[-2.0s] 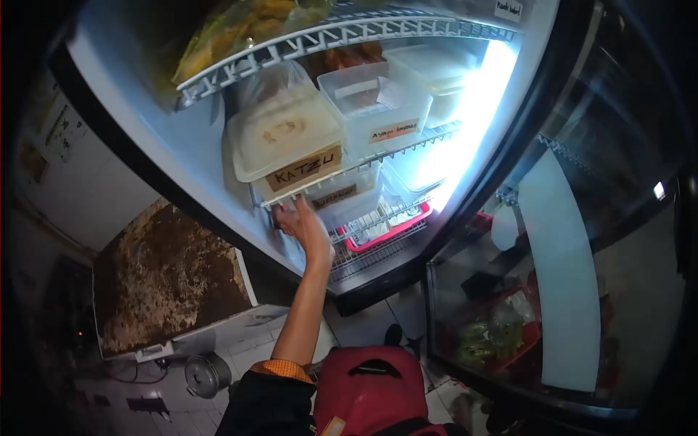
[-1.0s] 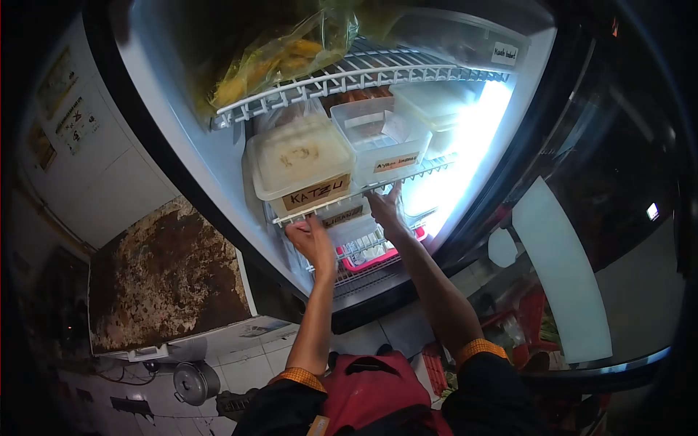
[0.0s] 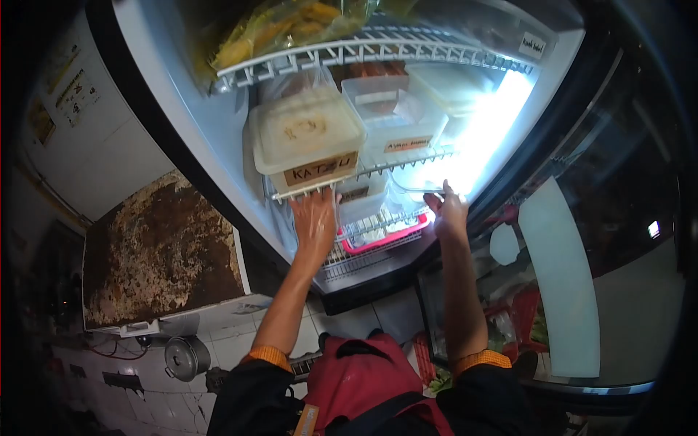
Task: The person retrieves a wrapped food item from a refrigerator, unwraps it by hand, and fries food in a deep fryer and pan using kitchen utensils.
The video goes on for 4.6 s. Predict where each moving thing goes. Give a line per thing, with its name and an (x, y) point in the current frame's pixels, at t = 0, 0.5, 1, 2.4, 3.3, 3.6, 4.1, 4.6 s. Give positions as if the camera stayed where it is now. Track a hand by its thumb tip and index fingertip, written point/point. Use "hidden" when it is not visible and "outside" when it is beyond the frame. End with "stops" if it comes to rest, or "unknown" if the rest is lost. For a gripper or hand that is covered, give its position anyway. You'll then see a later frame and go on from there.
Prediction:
white plastic bag: hidden hidden hidden (329, 213) (307, 231) (324, 237) (358, 237) (326, 246)
left hand: (334, 194)/(331, 180) (360, 175)/(339, 178) (348, 178)/(339, 160) (331, 256)/(328, 249) (326, 316)/(307, 270) (331, 335)/(329, 292) (375, 323)/(366, 297) (358, 343)/(351, 312)
right hand: (446, 180)/(444, 182) (371, 194)/(369, 180) (408, 164)/(411, 146) (355, 223)/(357, 210) (365, 229)/(354, 199) (346, 224)/(343, 221) (354, 209)/(349, 193) (344, 218)/(340, 199)

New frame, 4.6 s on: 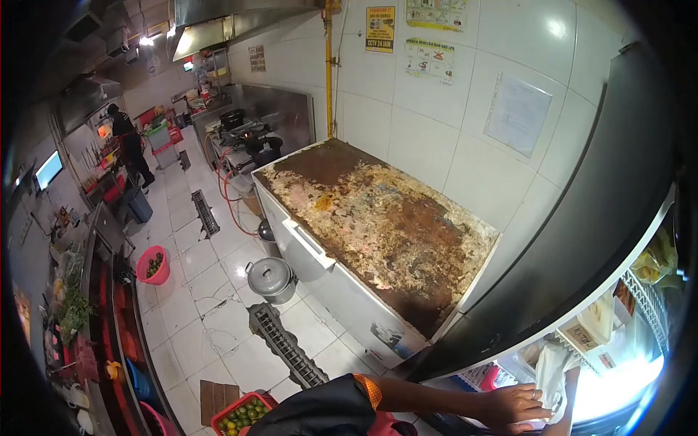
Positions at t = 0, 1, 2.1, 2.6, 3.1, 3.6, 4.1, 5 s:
glass refrigerator door: hidden hidden hidden hidden outside (397, 401) hidden hidden
white plastic bag: (551, 376) (554, 361) (527, 363) (527, 363) hidden hidden hidden hidden
small plastic packet of marinated food: hidden hidden (478, 374) (413, 366) (337, 351) (221, 261) (177, 199) (165, 151)
left hand: (526, 435)/(542, 417) (538, 384)/(549, 368) (487, 391)/(496, 373) (415, 382)/(425, 372) (336, 346)/(345, 342) (213, 247)/(227, 253) (173, 195)/(180, 194) (166, 148)/(166, 149)
right hand: (550, 368)/(557, 356) (552, 375)/(561, 364) (571, 400)/(585, 390) (549, 379)/(558, 368) outside (323, 322)/(346, 324) (200, 202)/(199, 208) (172, 155)/(169, 158)

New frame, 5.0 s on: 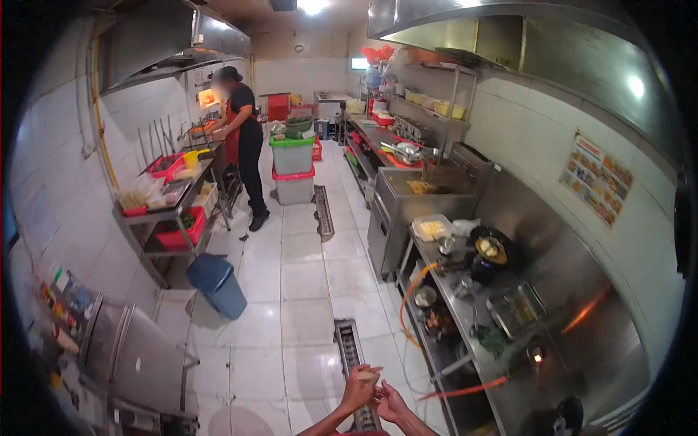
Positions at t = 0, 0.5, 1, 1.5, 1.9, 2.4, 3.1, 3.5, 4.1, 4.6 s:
small plastic packet of marinated food: (370, 380) (351, 229) (338, 166) (328, 145) (329, 143) (333, 138) (333, 137) (332, 136) (323, 135) (273, 150)
left hand: (378, 375)/(371, 367) (353, 231)/(356, 228) (337, 164)/(338, 162) (328, 144)/(328, 144) (329, 141)/(327, 144) (331, 138)/(331, 139) (332, 137)/(332, 138) (330, 136)/(329, 137) (318, 134)/(319, 134) (273, 150)/(272, 149)
right hand: (385, 382)/(369, 386) (362, 240)/(360, 245) (336, 169)/(338, 167) (330, 144)/(330, 144) (331, 142)/(332, 144) (335, 136)/(335, 137) (335, 134)/(335, 135) (334, 135)/(335, 134) (322, 139)/(321, 137) (274, 151)/(273, 149)

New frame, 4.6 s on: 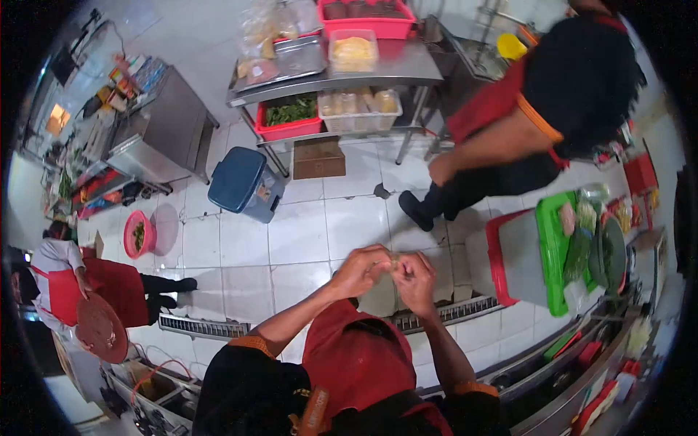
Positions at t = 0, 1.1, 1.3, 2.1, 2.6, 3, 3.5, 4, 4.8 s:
small plastic packet of marinated food: (393, 264) (203, 128) (205, 135) (227, 167) (234, 178) (232, 181) (229, 175) (223, 165) (223, 158)
left hand: (385, 267)/(389, 263) (201, 134)/(203, 134) (203, 138)/(205, 139) (231, 173)/(229, 168) (238, 185)/(236, 180) (232, 186)/(231, 181) (229, 183)/(228, 179) (219, 165)/(221, 165) (213, 167)/(217, 167)
right hand: (400, 267)/(404, 264) (206, 124)/(208, 122) (209, 133)/(211, 131) (228, 166)/(231, 164) (238, 176)/(238, 174) (237, 174)/(236, 172) (228, 171)/(230, 171) (228, 175)/(225, 175) (226, 160)/(222, 162)

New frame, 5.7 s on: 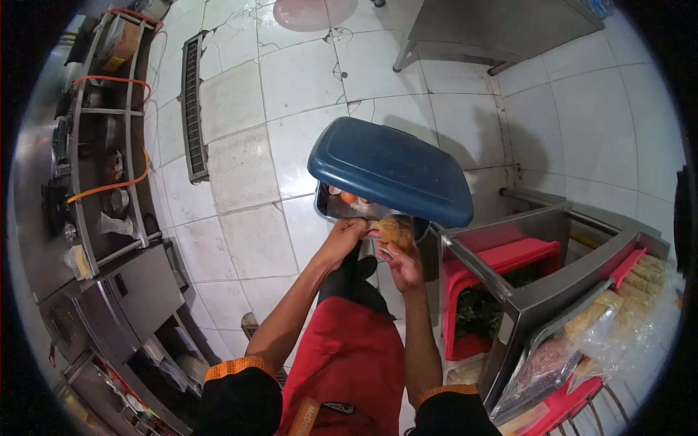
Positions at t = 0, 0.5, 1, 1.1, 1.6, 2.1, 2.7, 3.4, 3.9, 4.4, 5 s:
small plastic packet of marinated food: (393, 232) (407, 241) (407, 240) (406, 239) (402, 275) (312, 358) (111, 348) hidden (54, 338) (53, 340) (50, 325)
left hand: (367, 223)/(375, 230) (391, 221)/(393, 225) (373, 229)/(377, 227) (353, 237)/(356, 237) (269, 323)/(269, 324) (303, 370)/(295, 355) (98, 364)/(98, 361) (94, 367)/(95, 365) (70, 363)/(70, 356) (47, 349)/(47, 347) (56, 342)/(59, 345)
right hand: (395, 243)/(393, 227) (397, 239)/(414, 227) (404, 241)/(415, 231) (407, 240)/(418, 231) (416, 275)/(407, 267) (333, 352)/(314, 338) (121, 331)/(118, 320) unknown

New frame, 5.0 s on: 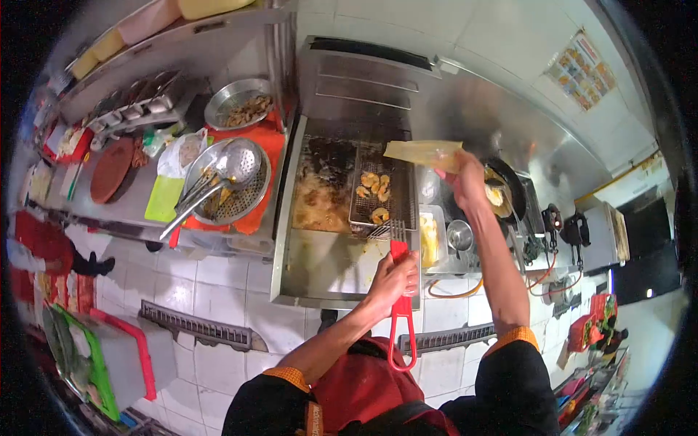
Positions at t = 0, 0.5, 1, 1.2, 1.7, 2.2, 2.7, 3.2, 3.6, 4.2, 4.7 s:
small plastic packet of marinated food: (425, 154) (465, 244) (465, 428) outside outside outside hidden hidden hidden hidden hidden
wire fryer basket with red handle: (382, 191) (368, 190) hidden hidden hidden hidden (374, 195) stops
long metal spatula: (508, 213) (508, 213) (508, 213) (508, 213) (508, 213) (508, 213) (508, 213) (508, 213) (510, 211) (511, 192) (526, 203)
left hand: (420, 253)/(410, 265) (399, 253)/(398, 254) (466, 416)/(480, 396) outside outside outside/(407, 435) (365, 415)/(361, 406) (358, 376)/(354, 375) (473, 280)/(467, 282) (481, 261)/(476, 262) (480, 273)/(471, 269)
right hand: (460, 150)/(449, 148) (481, 270)/(477, 258) outside/(466, 430) outside outside outside outside (544, 311)/(543, 311) (526, 229)/(524, 232) (528, 217)/(531, 220) (538, 225)/(534, 231)

